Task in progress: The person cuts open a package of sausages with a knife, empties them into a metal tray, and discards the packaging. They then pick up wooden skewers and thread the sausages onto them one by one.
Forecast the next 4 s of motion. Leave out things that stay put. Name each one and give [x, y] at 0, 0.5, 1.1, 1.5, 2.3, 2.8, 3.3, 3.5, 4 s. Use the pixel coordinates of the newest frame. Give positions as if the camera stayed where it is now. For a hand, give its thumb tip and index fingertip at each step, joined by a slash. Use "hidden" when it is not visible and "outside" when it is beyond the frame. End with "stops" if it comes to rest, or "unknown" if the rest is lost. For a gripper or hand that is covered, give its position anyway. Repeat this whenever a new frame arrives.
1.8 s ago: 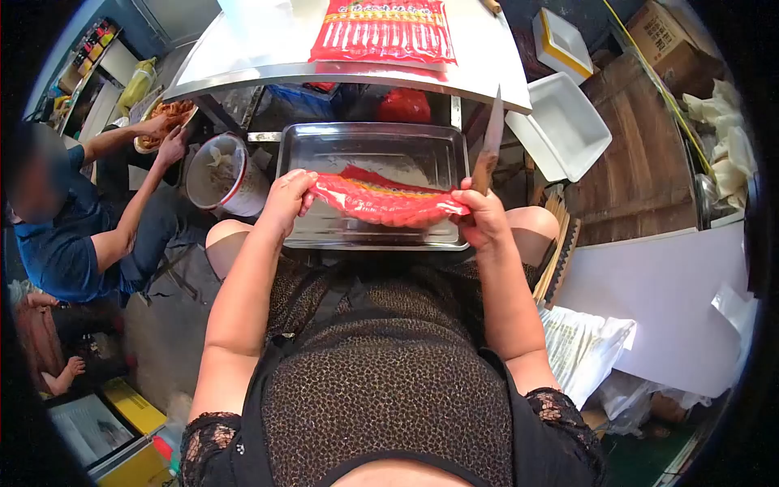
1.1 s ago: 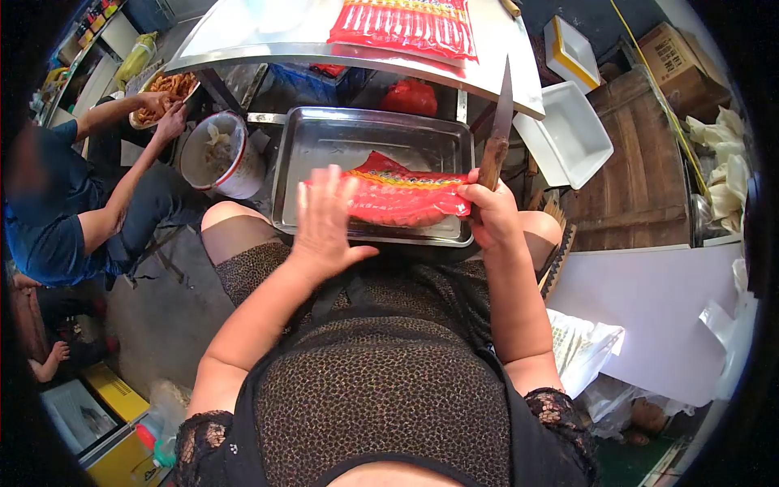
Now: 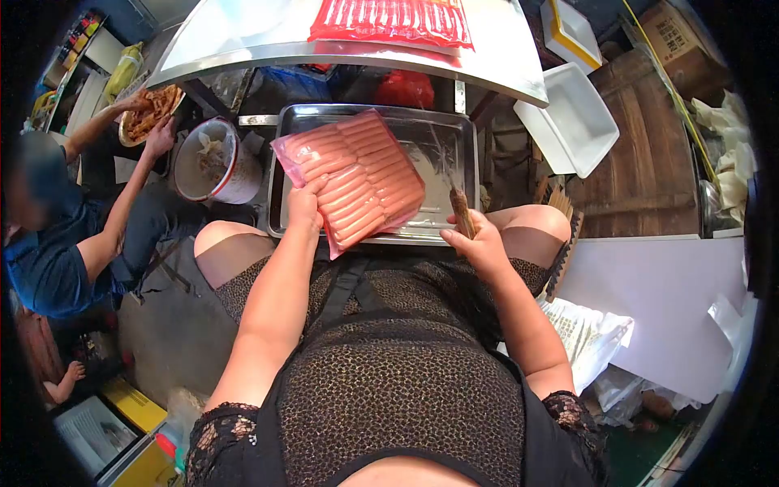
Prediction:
wooden-handled knife: [454, 189] [413, 202] [429, 207] [409, 216] [401, 214] [389, 204] [371, 159] [357, 89] [409, 213]
left hand: [327, 176]/[320, 162] [332, 198]/[332, 177] [340, 195]/[349, 193] [341, 206]/[347, 188] [338, 202]/[348, 186] [339, 204]/[346, 184] [345, 211]/[350, 187] [349, 208]/[352, 191] [335, 183]/[331, 177]
right hand: [444, 231]/[449, 222] [419, 243]/[422, 227] [421, 249]/[431, 231] [421, 253]/[419, 228] [414, 251]/[419, 222] [396, 233]/[400, 209] [379, 177]/[383, 161] [360, 114]/[365, 102] [420, 245]/[419, 228]

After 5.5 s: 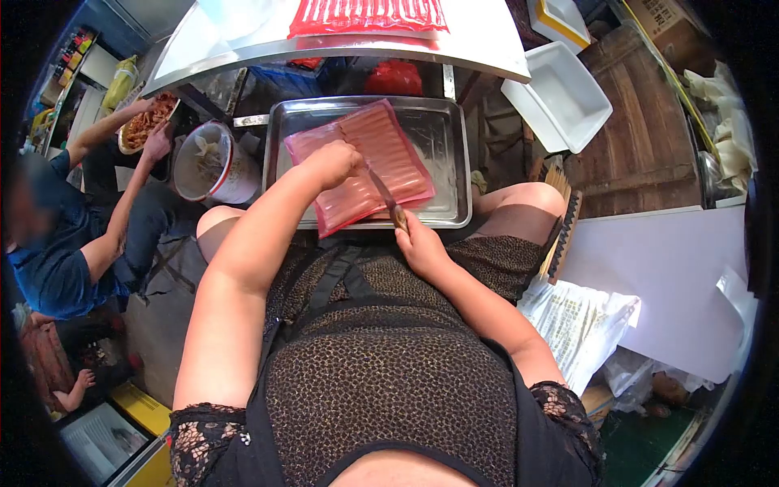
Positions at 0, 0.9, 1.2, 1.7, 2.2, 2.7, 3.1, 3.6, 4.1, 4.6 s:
red plastic sausage package: [363, 163] [361, 165] [363, 164] [356, 164] [367, 167] [362, 172] [357, 171] [355, 158] [347, 117] [360, 159]
wooden-handled knife: [388, 198] [380, 152] [397, 144] [406, 141] [496, 37] [479, 43] stops
left hand: [353, 173]/[353, 168] [348, 184]/[351, 184] [344, 183]/[343, 184] [331, 183]/[325, 183] [318, 165]/[321, 144] [302, 159]/[292, 171] [312, 156]/[314, 154] [309, 128]/[313, 127] [304, 140]/[304, 117] [339, 199]/[348, 192]
right hand: [397, 232]/[401, 212] [384, 176]/[395, 164] [398, 163]/[407, 152] [404, 158]/[413, 148] [494, 60]/[510, 54] [406, 108]/[405, 96] [371, 125]/[388, 119] [375, 114]/[378, 112] [400, 117]/[400, 96] [418, 173]/[421, 168]

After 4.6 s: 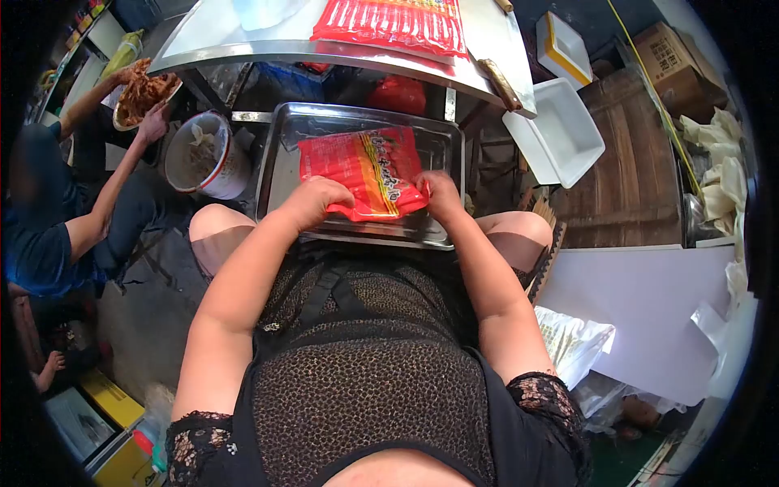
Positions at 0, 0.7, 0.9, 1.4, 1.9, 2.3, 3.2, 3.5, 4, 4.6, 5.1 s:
red plastic sausage package: [363, 173] [365, 179] [361, 179] [353, 173] [346, 179] [358, 170] [352, 171] [354, 172] [357, 163] [369, 161] [394, 168]
left hand: [338, 211]/[348, 205] [308, 168]/[306, 159] [326, 162]/[322, 163] [331, 160]/[319, 145] [325, 157]/[330, 131] [318, 141]/[323, 118] [305, 149]/[298, 143] [313, 156]/[314, 155] [337, 155]/[342, 140] [329, 135]/[332, 125] [351, 116]/[353, 113]
right hand: [417, 192]/[420, 188] [424, 169]/[426, 168] [408, 150]/[408, 154] [378, 143]/[381, 135] [365, 150]/[362, 121] [392, 145]/[388, 140] [396, 172]/[401, 161] [393, 180]/[395, 183] [370, 165]/[371, 163] [402, 167]/[400, 162] [446, 173]/[442, 165]

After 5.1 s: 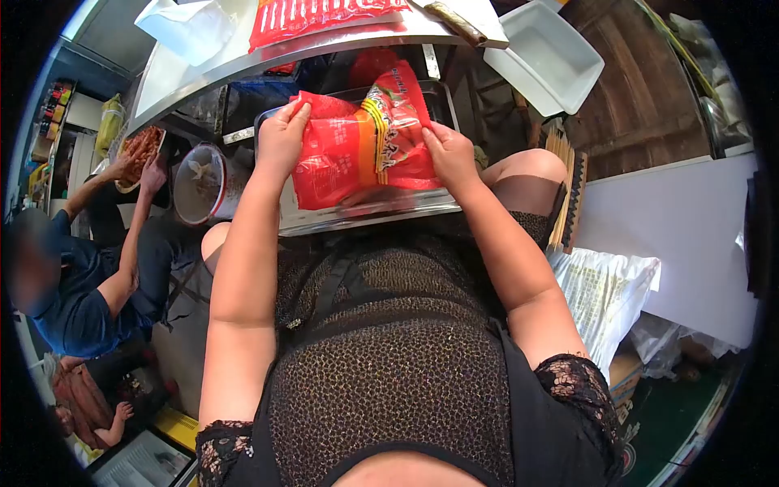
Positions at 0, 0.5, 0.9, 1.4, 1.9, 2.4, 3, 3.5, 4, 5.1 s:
red plastic sausage package: [363, 144] [377, 139] [372, 140] [362, 135] [342, 141] outside outside outside stops
red plastic sausage package: [326, 16] [326, 16] [326, 16] [326, 16] [326, 16] [326, 16] [326, 16] [296, 3] [237, 2] [332, 151]
left hand: [307, 108]/[311, 103] [321, 120]/[322, 112] [315, 117]/[320, 108] [295, 140]/[298, 125] [254, 163]/[260, 137] [249, 141]/[253, 125] [273, 134]/[276, 122] [269, 129]/[271, 116] [271, 125]/[273, 113] [295, 170]/[288, 152]
right hand: [424, 131]/[420, 124] [445, 137]/[442, 127] [441, 137]/[438, 128] [429, 153]/[427, 139] [409, 179]/[399, 144] [554, 36]/[556, 10] [374, 0]/outside [361, 10]/outside outside [402, 132]/[399, 131]

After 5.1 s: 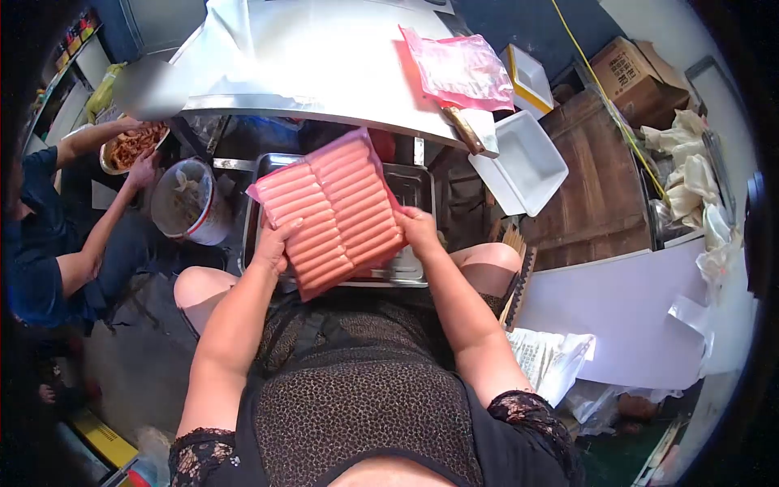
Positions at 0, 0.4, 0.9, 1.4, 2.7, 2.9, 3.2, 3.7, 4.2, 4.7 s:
red plastic sausage package: [331, 213] [335, 220] [331, 221] [338, 226] [342, 226] [342, 226] [345, 225] [342, 225] [341, 229] [332, 222]
wooden-handled knife: [458, 122] [458, 122] [430, 155] [380, 250] [380, 259] [379, 257] [375, 247] [377, 240] [355, 200] [386, 231]
left hand: [302, 222]/[295, 203] [302, 219]/[300, 209] [303, 205]/[299, 199] [310, 225]/[306, 219] [319, 228]/[323, 213] [320, 229]/[323, 214] [322, 232]/[323, 217] [324, 235]/[325, 219] [328, 243]/[331, 222] [307, 210]/[305, 199]
right hand: [393, 211]/[390, 209] [446, 153]/[446, 145] [447, 195]/[446, 176] [382, 271]/[383, 259] [380, 299]/[390, 275] [379, 296]/[387, 275] [380, 282]/[385, 261] [388, 264]/[388, 247] [358, 215]/[360, 199] [385, 257]/[388, 242]

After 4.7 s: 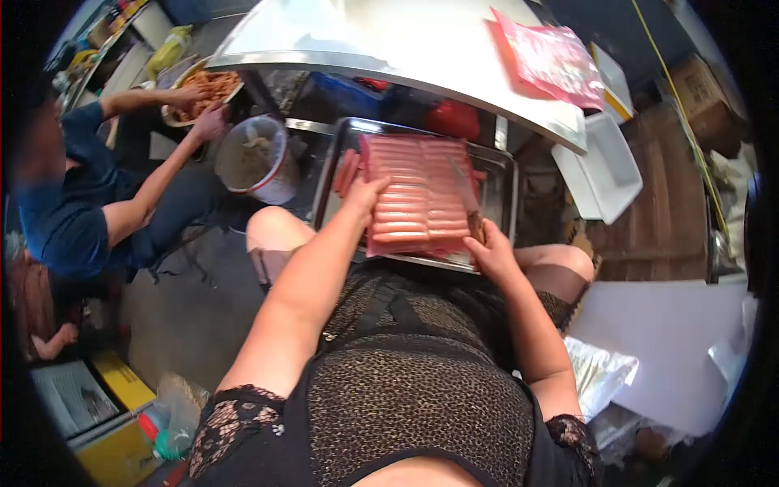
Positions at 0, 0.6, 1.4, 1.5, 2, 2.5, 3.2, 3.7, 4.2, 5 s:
red plastic sausage package: [417, 195] [421, 198] [432, 198] [432, 197] [438, 200] [445, 202] [440, 200] [440, 199] [433, 199] [428, 194]
wooden-handled knife: [471, 213] [461, 247] [471, 275] [473, 275] [482, 273] [468, 257] [453, 230] [451, 214] [455, 217] [438, 184]
left hand: [390, 179]/[386, 168] [392, 220]/[388, 218] [409, 220]/[415, 217] [410, 223]/[414, 217] [414, 223]/[422, 213] [423, 225]/[433, 210] [423, 234]/[427, 216] [422, 236]/[432, 222] [411, 237]/[419, 225] [411, 235]/[419, 224]
right hand: [466, 240]/[470, 225] [460, 284]/[464, 262] [477, 308]/[475, 296] [479, 308]/[476, 295] [488, 310]/[485, 292] [470, 292]/[476, 271] [449, 249]/[453, 236] [450, 229]/[452, 218] [452, 239]/[454, 225] [436, 206]/[439, 197]

